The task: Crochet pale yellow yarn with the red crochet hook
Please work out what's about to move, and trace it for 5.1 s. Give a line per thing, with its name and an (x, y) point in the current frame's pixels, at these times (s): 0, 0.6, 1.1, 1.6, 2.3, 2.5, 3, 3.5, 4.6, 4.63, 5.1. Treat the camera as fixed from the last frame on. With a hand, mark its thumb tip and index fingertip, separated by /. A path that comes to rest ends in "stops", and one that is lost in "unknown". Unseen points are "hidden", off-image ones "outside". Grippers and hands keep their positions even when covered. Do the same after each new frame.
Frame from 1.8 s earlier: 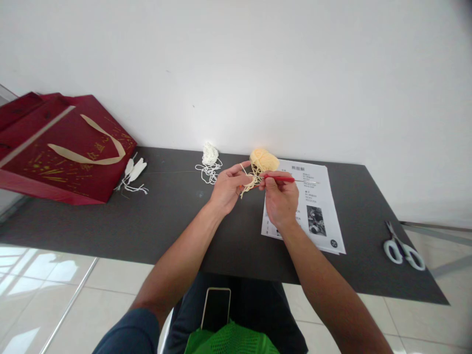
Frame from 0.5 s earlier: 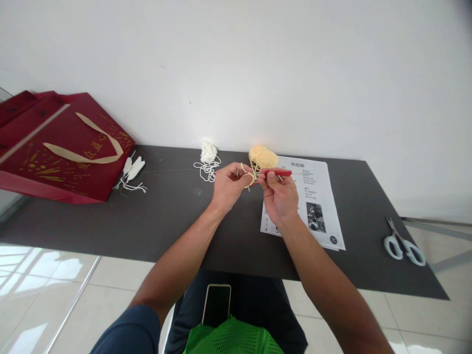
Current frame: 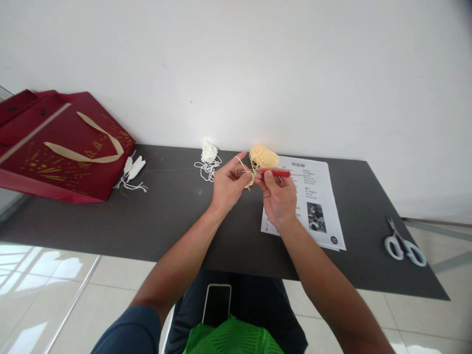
red crochet hook: (276, 172) (265, 197) (281, 174) (285, 175) (283, 176) (282, 174) (274, 172) (274, 173) (280, 182) (279, 183) (266, 194)
pale yellow yarn crochet piece: (251, 180) (247, 180) (248, 181) (247, 182) (242, 184) (242, 184) (249, 180) (250, 177) (249, 180) stops
left hand: (254, 174)/(247, 152) (249, 167)/(247, 157) (254, 173)/(249, 157) (250, 177)/(251, 161) (244, 182)/(250, 174) (244, 181)/(250, 173) (254, 174)/(253, 159) (252, 175)/(249, 157) (248, 173)/(245, 159) (248, 173)/(245, 159) (246, 171)/(240, 160)
right hand: (266, 170)/(266, 170) (251, 187)/(251, 180) (269, 171)/(271, 171) (270, 174)/(274, 174) (269, 176)/(273, 176) (270, 174)/(273, 174) (266, 171)/(265, 170) (265, 171)/(266, 171) (265, 178)/(269, 177) (265, 178)/(268, 177) (252, 187)/(252, 183)

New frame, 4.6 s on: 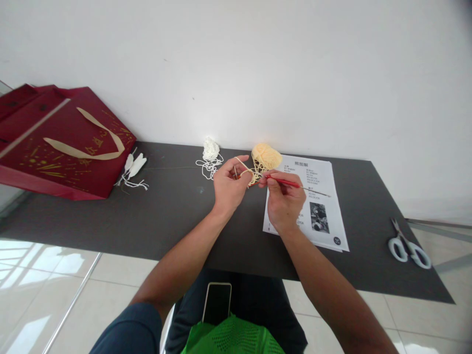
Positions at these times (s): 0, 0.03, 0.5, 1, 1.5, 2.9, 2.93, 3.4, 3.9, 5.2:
red crochet hook: (284, 182) (283, 183) (269, 194) (273, 185) (280, 182) (281, 172) (281, 172) (274, 184) (274, 180) (289, 172)
left hand: (251, 172)/(248, 157) (251, 172)/(248, 157) (249, 170)/(243, 158) (252, 170)/(249, 157) (254, 174)/(249, 159) (257, 173)/(253, 154) (257, 173)/(253, 154) (257, 171)/(253, 156) (254, 167)/(253, 157) (251, 180)/(256, 170)
right hand: (269, 177)/(273, 176) (269, 178)/(272, 177) (255, 186)/(255, 182) (259, 179)/(260, 176) (266, 178)/(268, 177) (269, 170)/(270, 169) (269, 170)/(270, 170) (261, 181)/(262, 173) (262, 178)/(263, 170) (276, 172)/(281, 173)

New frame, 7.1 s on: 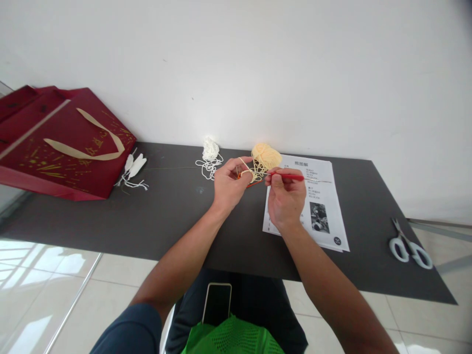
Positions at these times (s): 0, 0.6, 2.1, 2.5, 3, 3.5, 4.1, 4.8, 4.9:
red crochet hook: (288, 177) (279, 186) (279, 184) (290, 174) (285, 171) (280, 172) (270, 192) (281, 173) (282, 173)
left hand: (251, 174)/(252, 159) (249, 172)/(250, 161) (253, 174)/(252, 162) (252, 177)/(255, 167) (258, 175)/(257, 170) (255, 172)/(254, 158) (254, 167)/(249, 155) (254, 171)/(253, 159) (254, 172)/(252, 159)
right hand: (273, 174)/(279, 174) (266, 182)/(269, 179) (266, 180)/(267, 179) (275, 172)/(280, 172) (274, 170)/(276, 170) (270, 169)/(272, 169) (257, 185)/(258, 178) (270, 170)/(270, 169) (271, 171)/(273, 170)

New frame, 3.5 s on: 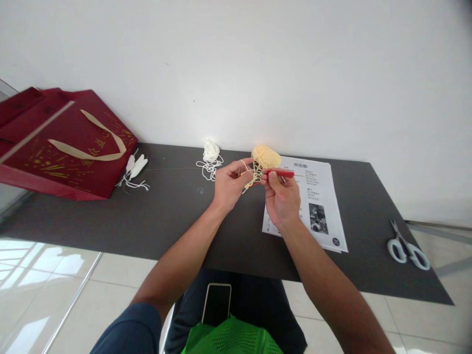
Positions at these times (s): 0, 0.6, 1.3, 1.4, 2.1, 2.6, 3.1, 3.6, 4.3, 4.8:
red crochet hook: (280, 173) (270, 193) (280, 174) (281, 175) (286, 177) (285, 175) (283, 174) (275, 174) stops
pale yellow yarn crochet piece: (251, 182) (251, 180) (251, 182) (250, 183) (249, 184) (247, 186) (247, 185) (252, 180) (254, 176) (257, 174)
left hand: (254, 173)/(254, 159) (254, 168)/(249, 156) (254, 172)/(253, 160) (253, 173)/(252, 160) (251, 175)/(252, 166) (249, 182)/(254, 174) (246, 182)/(253, 178) (258, 177)/(259, 171) (258, 177)/(254, 160) (265, 176)/(260, 163)
right hand: (270, 171)/(271, 171) (257, 186)/(257, 180) (270, 172)/(270, 171) (271, 172)/(272, 172) (272, 174)/(276, 175) (273, 175)/(276, 176) (272, 175)/(276, 174) (268, 171)/(270, 172) (266, 173)/(269, 172) (264, 174)/(270, 173)

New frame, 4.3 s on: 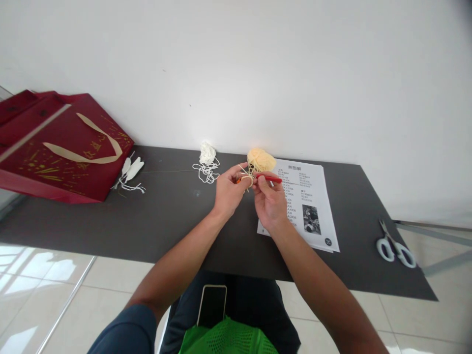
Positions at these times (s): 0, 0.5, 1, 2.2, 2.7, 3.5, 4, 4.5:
red crochet hook: (269, 177) (270, 179) (270, 180) (269, 180) (276, 181) (262, 200) (259, 199) (271, 181)
pale yellow yarn crochet piece: (249, 179) (252, 177) (250, 182) (244, 182) (243, 182) (240, 183) (241, 184) (244, 184)
left hand: (253, 179)/(249, 163) (259, 179)/(255, 166) (254, 181)/(251, 167) (246, 180)/(243, 165) (244, 179)/(242, 165) (239, 175)/(235, 164) (243, 175)/(241, 164) (248, 180)/(246, 165)
right hand: (260, 176)/(263, 175) (258, 177)/(264, 176) (256, 180)/(265, 177) (259, 176)/(261, 177) (261, 179)/(268, 180) (248, 193)/(247, 188) (248, 191)/(245, 186) (258, 180)/(262, 179)

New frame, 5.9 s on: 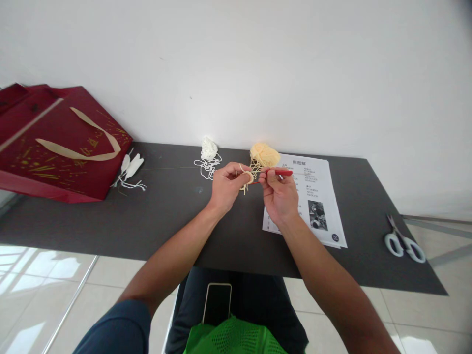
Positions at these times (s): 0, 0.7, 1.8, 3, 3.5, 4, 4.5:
left hand: (252, 174)/(251, 170) (249, 172)/(248, 161) (252, 174)/(251, 163) (246, 179)/(250, 176) (258, 178)/(258, 172) (254, 176)/(251, 159) (250, 176)/(249, 160)

